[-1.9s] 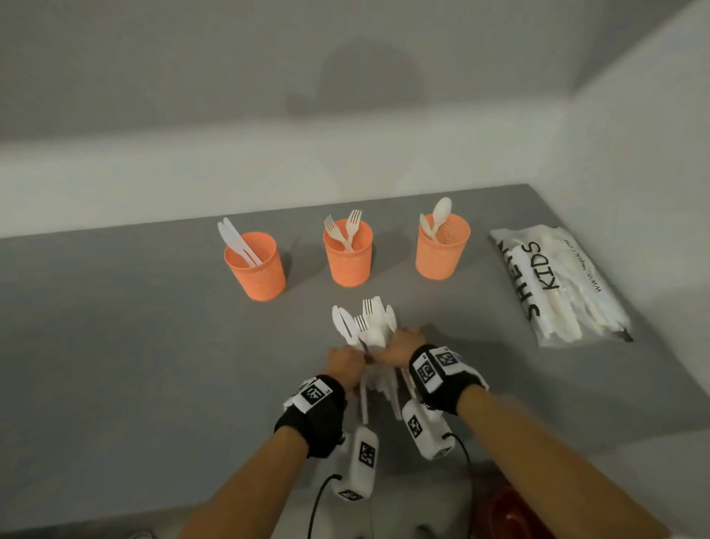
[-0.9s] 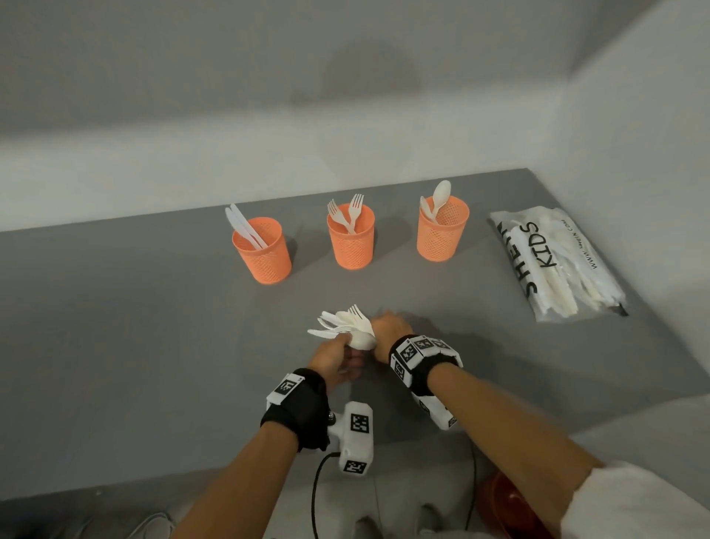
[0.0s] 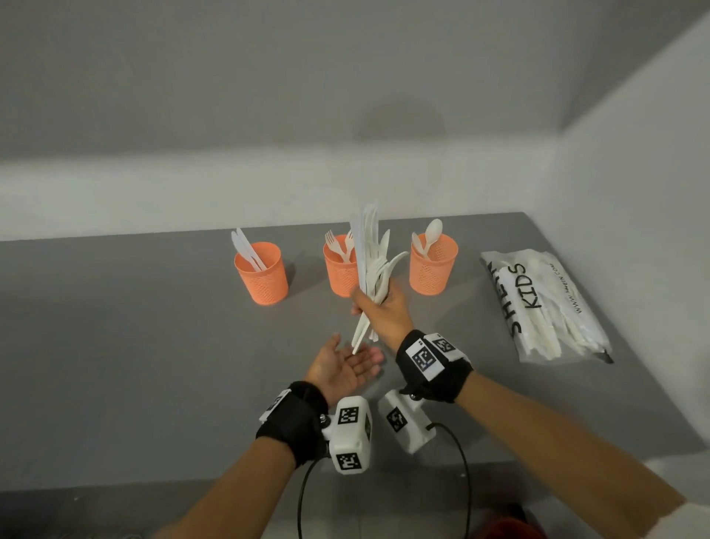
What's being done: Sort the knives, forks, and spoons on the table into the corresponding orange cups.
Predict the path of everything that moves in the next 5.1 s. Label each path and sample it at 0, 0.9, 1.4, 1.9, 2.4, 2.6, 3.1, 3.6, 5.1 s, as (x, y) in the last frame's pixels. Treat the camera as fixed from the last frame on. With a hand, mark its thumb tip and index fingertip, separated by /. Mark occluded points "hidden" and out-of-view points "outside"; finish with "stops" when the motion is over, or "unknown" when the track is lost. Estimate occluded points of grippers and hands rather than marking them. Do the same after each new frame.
bunch of white plastic cutlery: (372, 276) (410, 283) (381, 263) (365, 267) (360, 285) (359, 286) (373, 282) (365, 283) (367, 277)
bunch of white plastic knives: hidden hidden hidden hidden hidden (327, 260) (300, 250) (311, 247) (257, 215)
left hand: (339, 334)/(370, 346) (394, 315)/(412, 317) (370, 292)/(386, 291) (349, 286)/(369, 284) (342, 264)/(342, 266) (334, 267)/(336, 273) (323, 245)/(319, 260) (334, 245)/(338, 256) (263, 198)/(268, 202)
right hand: (354, 291)/(359, 288) (383, 296)/(396, 279) (354, 274)/(362, 266) (335, 282)/(337, 281) (331, 298)/(330, 296) (331, 297)/(329, 292) (351, 297)/(345, 291) (344, 293)/(335, 289) (353, 290)/(335, 280)

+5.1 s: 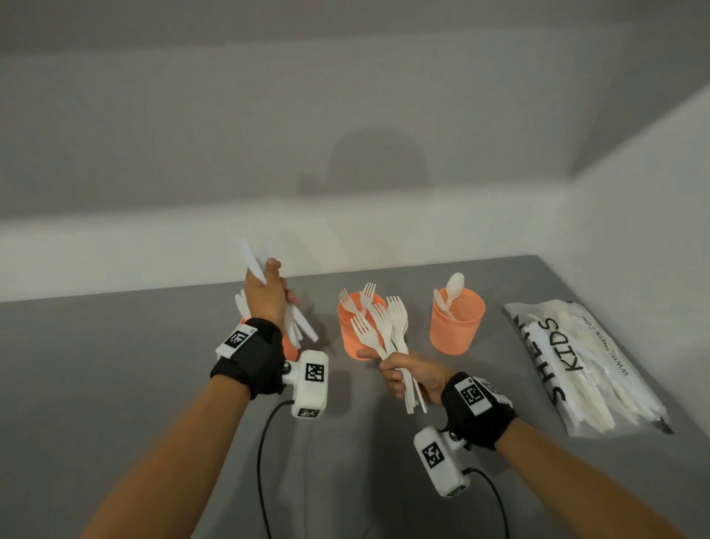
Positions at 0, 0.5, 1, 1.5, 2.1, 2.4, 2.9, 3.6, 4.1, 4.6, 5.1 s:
bunch of white plastic cutlery: (392, 346) (383, 340) (375, 344) (385, 322) (378, 331) (379, 329) (406, 333) (416, 340) (399, 355) (410, 345) (417, 332)
bunch of white plastic knives: (274, 291) (333, 312) (305, 300) (236, 282) (248, 316) stops
bunch of white plastic forks: hidden hidden hidden hidden hidden hidden (350, 320) (348, 322) (368, 323) (372, 335) (359, 320)
left hand: (274, 263)/(280, 267) (355, 300)/(356, 316) (313, 275)/(325, 287) (243, 245)/(248, 270) (277, 277)/(273, 272) (358, 314)/(355, 313) (348, 313)/(356, 310) (354, 303)/(367, 317) (398, 315)/(395, 322) (390, 327)/(400, 337) (380, 312)/(377, 314)
right hand: (379, 364)/(358, 353) (368, 358)/(357, 358) (361, 358)/(345, 363) (359, 324)/(370, 337) (364, 321)/(355, 331) (365, 321)/(358, 329) (391, 327)/(385, 334) (409, 327)/(396, 341) (395, 340)/(383, 361) (400, 332)/(390, 347) (408, 329)/(401, 328)

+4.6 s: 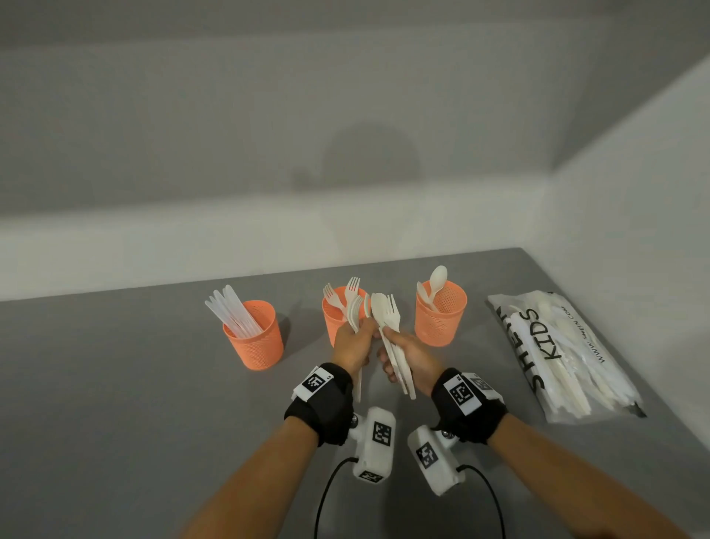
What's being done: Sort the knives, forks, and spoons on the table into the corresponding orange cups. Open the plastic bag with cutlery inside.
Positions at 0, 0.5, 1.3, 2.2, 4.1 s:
bunch of white plastic cutlery: (392, 337) (400, 325) (411, 318) (447, 269) hidden
bunch of white plastic forks: (355, 328) (343, 314) (349, 331) (346, 288) (341, 300)
left hand: (372, 320)/(381, 329) (362, 305)/(360, 307) (363, 320)/(362, 328) (359, 273)/(357, 283) unknown
right hand: (382, 325)/(372, 339) (390, 322)/(384, 321) (402, 322)/(405, 333) (436, 284)/(433, 279) unknown

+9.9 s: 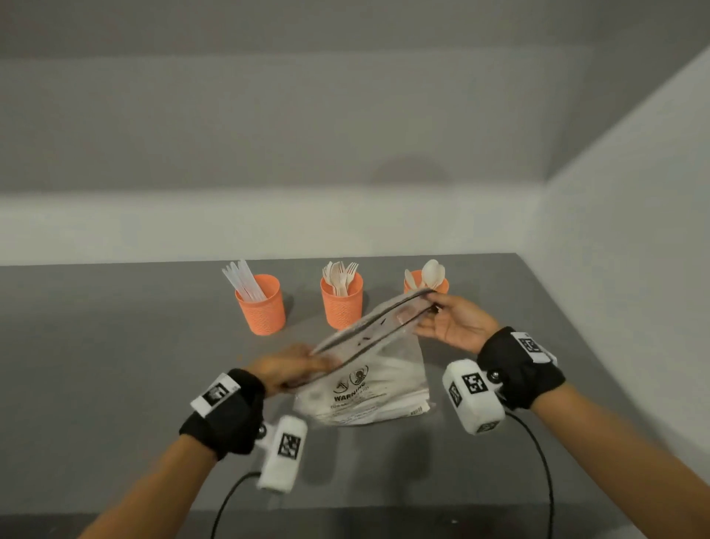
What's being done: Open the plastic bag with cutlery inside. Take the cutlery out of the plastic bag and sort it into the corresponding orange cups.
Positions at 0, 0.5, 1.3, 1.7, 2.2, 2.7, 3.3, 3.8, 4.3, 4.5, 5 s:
clear printed plastic zip bag: (368, 367) (359, 379) (362, 384) (366, 385) (368, 386) (364, 383) (369, 359) (361, 367) (366, 369) (367, 362) (366, 362)
left hand: (346, 361)/(334, 374) (305, 344)/(320, 348) (304, 357)/(320, 366) (326, 360)/(339, 370) (315, 370)/(324, 383) (316, 347)/(302, 351) (311, 337)/(314, 355) (338, 367)/(333, 350) (327, 390)/(327, 348) (330, 374)/(327, 333) (323, 369)/(332, 330)
right hand: (423, 295)/(413, 296) (395, 374)/(404, 375) (392, 355)/(388, 368) (409, 356)/(407, 370) (408, 326)/(406, 348) (392, 371)/(412, 360) (421, 326)/(423, 356) (382, 371)/(382, 373) (407, 394)/(405, 352) (404, 354)/(401, 330) (379, 372)/(378, 341)

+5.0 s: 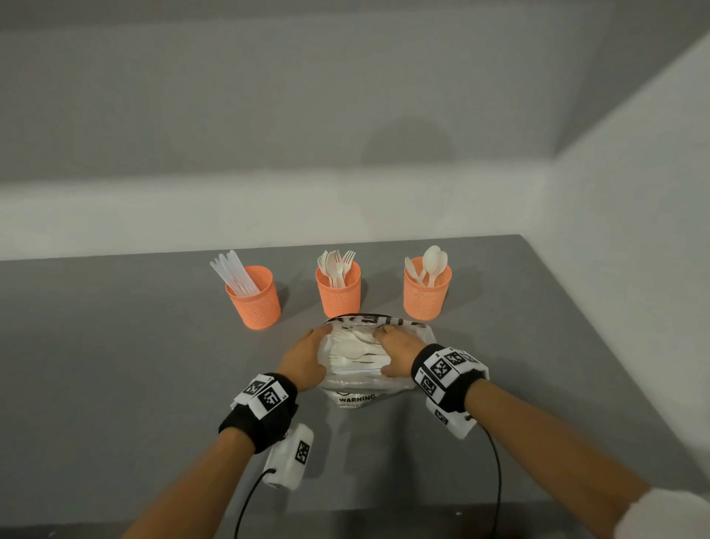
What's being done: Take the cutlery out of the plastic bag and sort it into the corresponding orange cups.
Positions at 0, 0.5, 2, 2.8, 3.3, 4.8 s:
clear printed plastic zip bag: (366, 360) (368, 355) (448, 366) (476, 351) stops
second bunch of white plastic cutlery: (357, 350) (353, 341) (439, 314) (361, 252) (320, 266) (327, 259)
left hand: (320, 367)/(329, 324) (325, 354)/(338, 320) (409, 337)/(420, 308) (350, 284)/(378, 296) (357, 278)/(351, 276) (240, 214)/(221, 192)
right hand: (380, 367)/(377, 334) (364, 368)/(372, 330) (436, 352)/(447, 335) (354, 265)/(360, 261) (324, 285)/(328, 274) (322, 280)/(327, 290)

